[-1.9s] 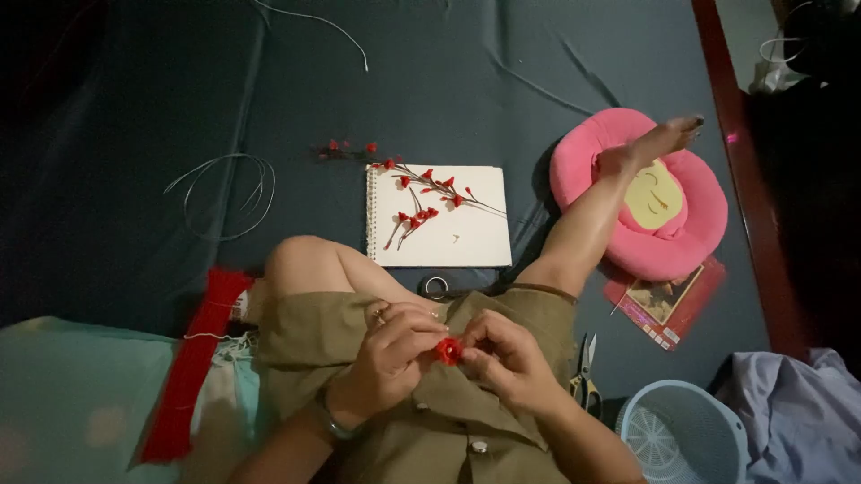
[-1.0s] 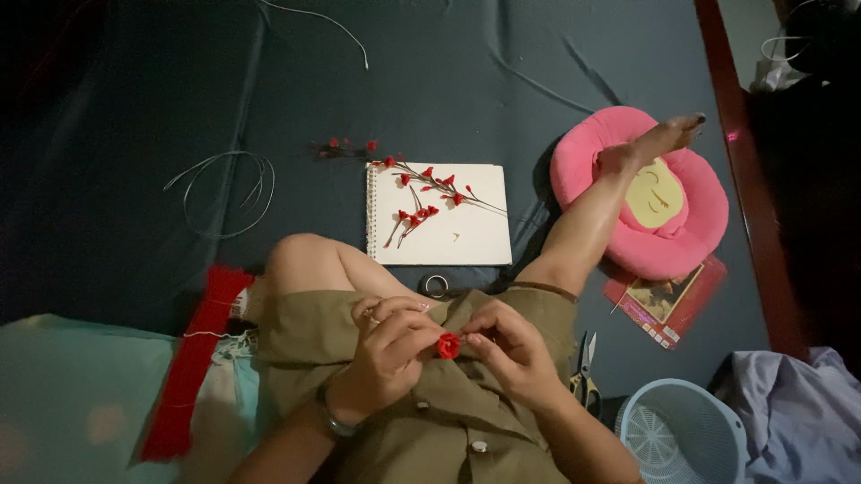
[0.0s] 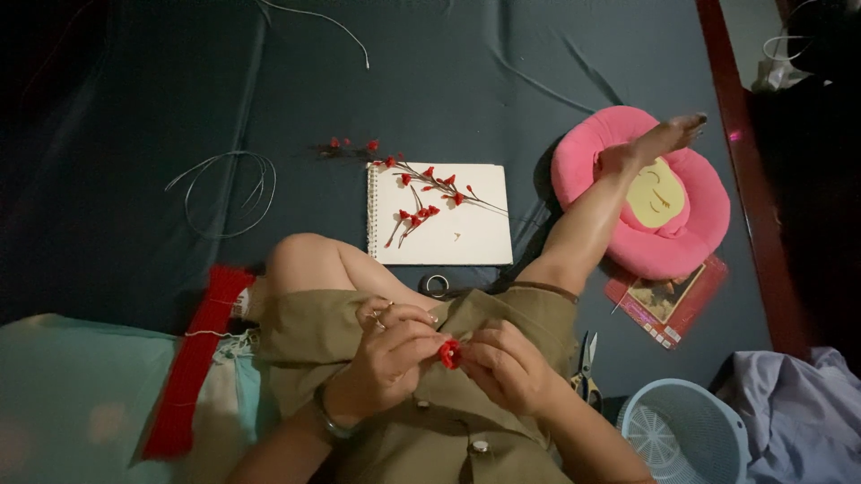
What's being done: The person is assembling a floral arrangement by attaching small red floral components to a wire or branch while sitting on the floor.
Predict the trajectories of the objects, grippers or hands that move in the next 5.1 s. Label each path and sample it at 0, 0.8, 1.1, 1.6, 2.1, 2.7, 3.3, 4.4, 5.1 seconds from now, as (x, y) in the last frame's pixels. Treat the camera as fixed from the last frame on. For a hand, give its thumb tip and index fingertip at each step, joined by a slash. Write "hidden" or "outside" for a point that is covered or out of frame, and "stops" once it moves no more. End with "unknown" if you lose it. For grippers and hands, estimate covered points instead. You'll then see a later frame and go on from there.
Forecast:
red flower on a short stem: (449, 354) (453, 353) (455, 357) (453, 358) (452, 351) (447, 338) stops
left hand: (421, 339)/(448, 345) (416, 337)/(450, 341) (419, 353)/(446, 346) (439, 344)/(450, 355) (427, 332)/(452, 341) (442, 330)/(448, 330) (431, 327)/(447, 326) (418, 328)/(445, 332) (441, 342)/(452, 328)
right hand: (463, 360)/(462, 350) (464, 353)/(470, 363) (461, 360)/(470, 366) (463, 361)/(465, 365) (460, 349)/(465, 359) (466, 330)/(462, 342) (460, 340)/(464, 349) (458, 333)/(460, 343) (467, 337)/(465, 348)

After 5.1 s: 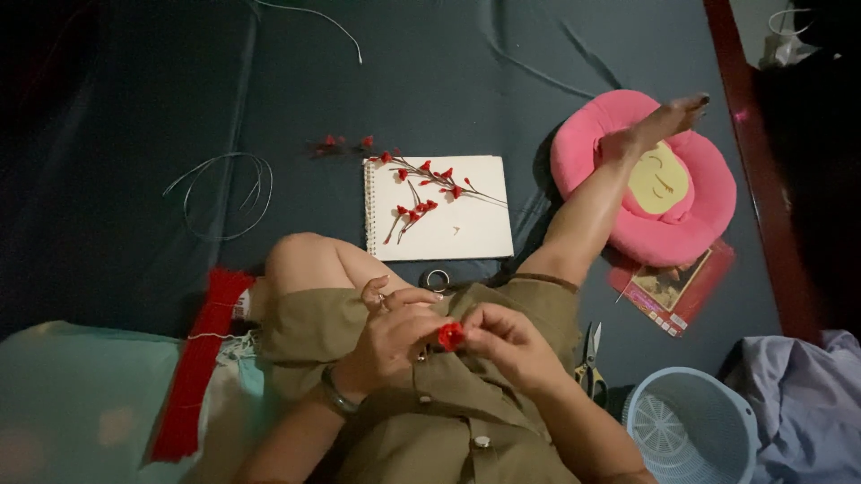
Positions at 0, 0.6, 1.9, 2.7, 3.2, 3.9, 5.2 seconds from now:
left hand: (440, 339)/(450, 323) (431, 339)/(451, 324) (414, 335)/(447, 340) (441, 340)/(445, 346) (443, 331)/(449, 322) (445, 348)/(450, 340) (432, 343)/(440, 330)
right hand: (465, 333)/(464, 343) (469, 330)/(473, 340) (457, 339)/(460, 356) (457, 335)/(464, 354) (461, 336)/(454, 310) (454, 356)/(459, 355) (458, 338)/(451, 348)

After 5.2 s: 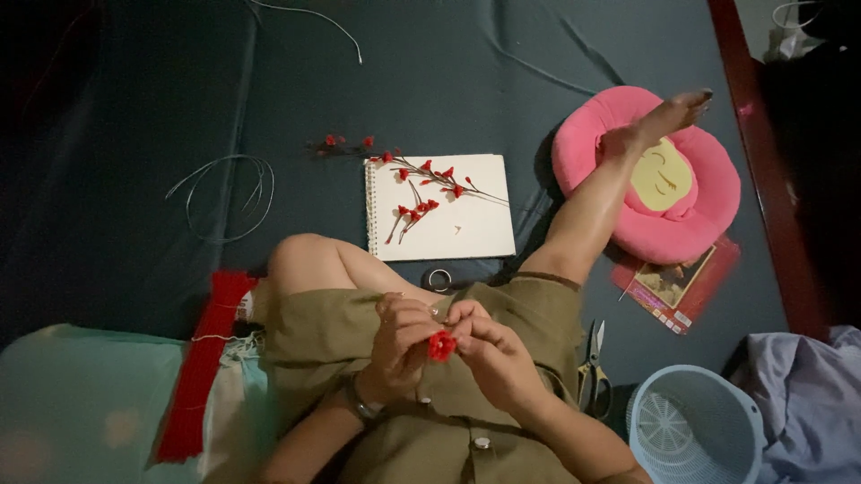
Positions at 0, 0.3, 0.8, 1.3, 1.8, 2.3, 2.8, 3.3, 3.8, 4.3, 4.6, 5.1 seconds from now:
red flower on a short stem: (441, 346) (445, 346) (448, 347) (431, 313) (426, 294) (446, 257) (484, 237) (493, 244) (480, 254) (478, 250) (510, 244) (507, 242)
red flower on a short stem: (422, 207) (422, 207) (422, 207) (422, 207) (422, 207) (422, 207) (439, 212) (456, 217) (457, 246) (451, 251) (484, 241) (486, 241)
left hand: (433, 343)/(440, 330) (436, 343)/(438, 335) (423, 338)/(444, 338) (438, 313)/(431, 307) (441, 294)/(427, 286) (449, 284)/(432, 243) (414, 206)/(415, 208) (447, 221)/(455, 216) (460, 250)/(466, 244) (447, 247)/(453, 237) (391, 184)/(383, 182) (361, 164)/(360, 163)
right hand: (459, 338)/(452, 348) (458, 336)/(454, 345) (458, 335)/(456, 343) (465, 293)/(451, 284) (429, 294)/(429, 295) (457, 269)/(449, 270) (477, 258)/(476, 254) (469, 252)/(475, 247) (469, 248)/(468, 247) (467, 253)/(468, 251) (491, 257)/(491, 257) (489, 259)/(490, 262)

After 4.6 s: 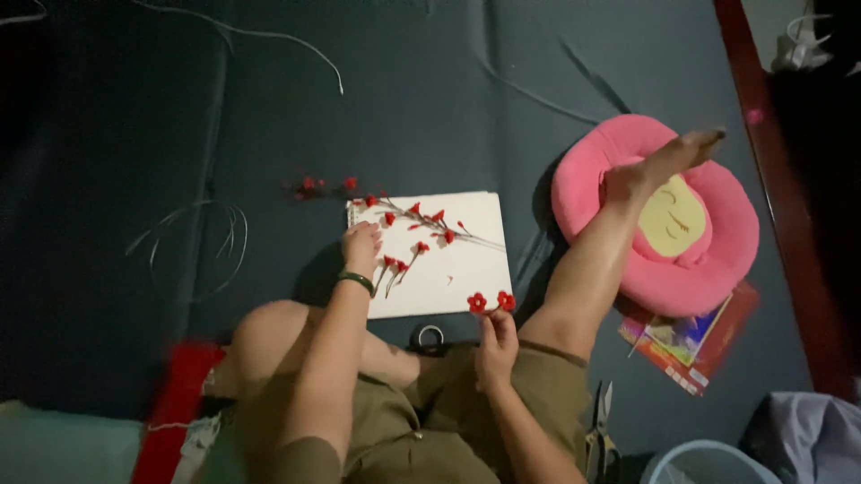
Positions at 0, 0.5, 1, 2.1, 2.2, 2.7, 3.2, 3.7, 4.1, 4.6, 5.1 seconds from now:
red flower on a short stem: (506, 302) (502, 294) (501, 292) (477, 315) (477, 315) (478, 319) (517, 319) (528, 321) hidden hidden hidden
red flower on a short stem: (476, 302) (479, 296) (477, 293) (450, 324) (451, 325) (452, 328) (481, 329) (494, 336) hidden hidden hidden
long branch with red blossoms: (394, 210) (395, 207) (399, 184) (454, 301) (452, 300) (446, 305) (396, 287) (428, 319) (451, 373) (404, 348) (367, 296)
left hand: (377, 225)/(368, 221) (344, 201)/(343, 200) (367, 169)/(360, 168) (456, 286)/(456, 278) (460, 288)/(453, 278) (449, 287)/(446, 283) (392, 272)/(378, 270) (435, 300)/(421, 297) (449, 361)/(451, 342) (388, 321)/(407, 319) (378, 284)/(364, 277)
right hand: (485, 317)/(485, 317) (483, 314)/(484, 317) (481, 312)/(482, 315) (467, 332)/(466, 333) (468, 332)/(467, 333) (469, 333)/(465, 330) (498, 311)/(492, 312) (496, 331)/(500, 327) (669, 101)/(673, 88) (706, 132)/(728, 138) (661, 111)/(715, 139)

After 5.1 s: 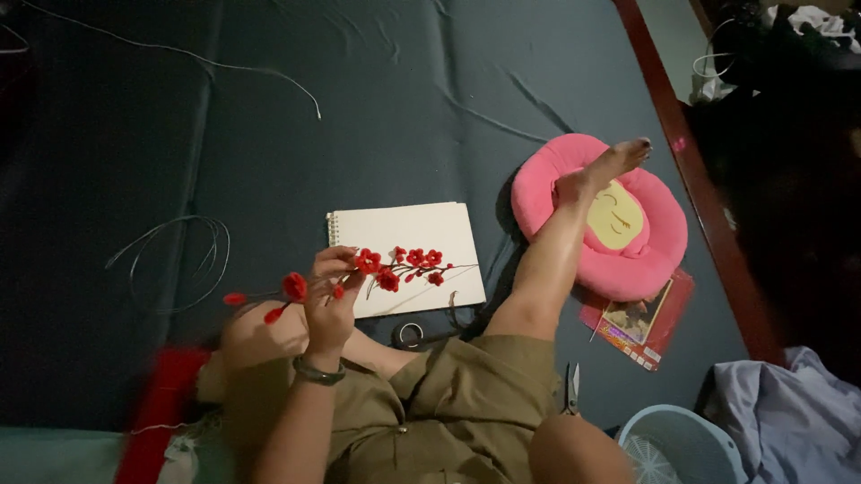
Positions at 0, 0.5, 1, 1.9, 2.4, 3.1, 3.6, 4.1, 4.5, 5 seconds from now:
red flower on a short stem: hidden hidden hidden hidden hidden (494, 270) (482, 289) (483, 272) (490, 257) (490, 240)
red flower on a short stem: hidden hidden hidden hidden hidden (461, 287) (450, 299) (459, 286) (474, 272) (482, 248)
long branch with red blossoms: (363, 273) (355, 268) (355, 262) (353, 258) (352, 262) (400, 290) (401, 301) stops
left hand: (368, 275)/(355, 268) (362, 271)/(350, 264) (358, 265)/(350, 256) (357, 261)/(345, 248) (354, 262)/(343, 250) (410, 291)/(406, 285) (404, 301)/(404, 299) (401, 302)/(408, 303) (405, 307)/(406, 304) (386, 305)/(399, 297)
right hand: (598, 127)/(644, 150) (625, 139)/(651, 133) (611, 116)/(640, 138) (601, 125)/(636, 141) (585, 124)/(639, 143) (452, 280)/(463, 268) (444, 289)/(452, 275) (446, 279)/(449, 275) (449, 268)/(451, 272) (455, 261)/(457, 263)

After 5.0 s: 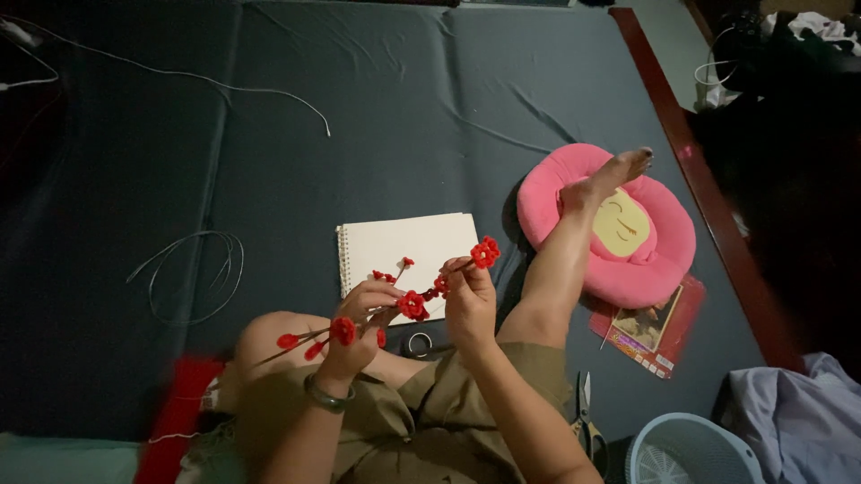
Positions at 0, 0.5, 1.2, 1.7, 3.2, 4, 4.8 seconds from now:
red flower on a short stem: (488, 249) (452, 294) (484, 290) (495, 287) (475, 305) (438, 344) (433, 299)
red flower on a short stem: (480, 257) (422, 301) (457, 292) (474, 290) (459, 309) (417, 350) (416, 304)
long branch with red blossoms: (398, 308) (373, 297) (370, 298) (373, 299) (354, 267) stops
left hand: (386, 310)/(398, 302) (382, 302)/(374, 294) (373, 302)/(366, 296) (382, 301)/(372, 296) (374, 285)/(357, 268) (440, 346)/(439, 337) (433, 335)/(397, 285)
right hand: (454, 269)/(456, 272) (450, 285)/(439, 284) (478, 280)/(471, 284) (481, 289)/(478, 290) (462, 312)/(468, 301) (426, 337)/(424, 339) (436, 323)/(447, 302)

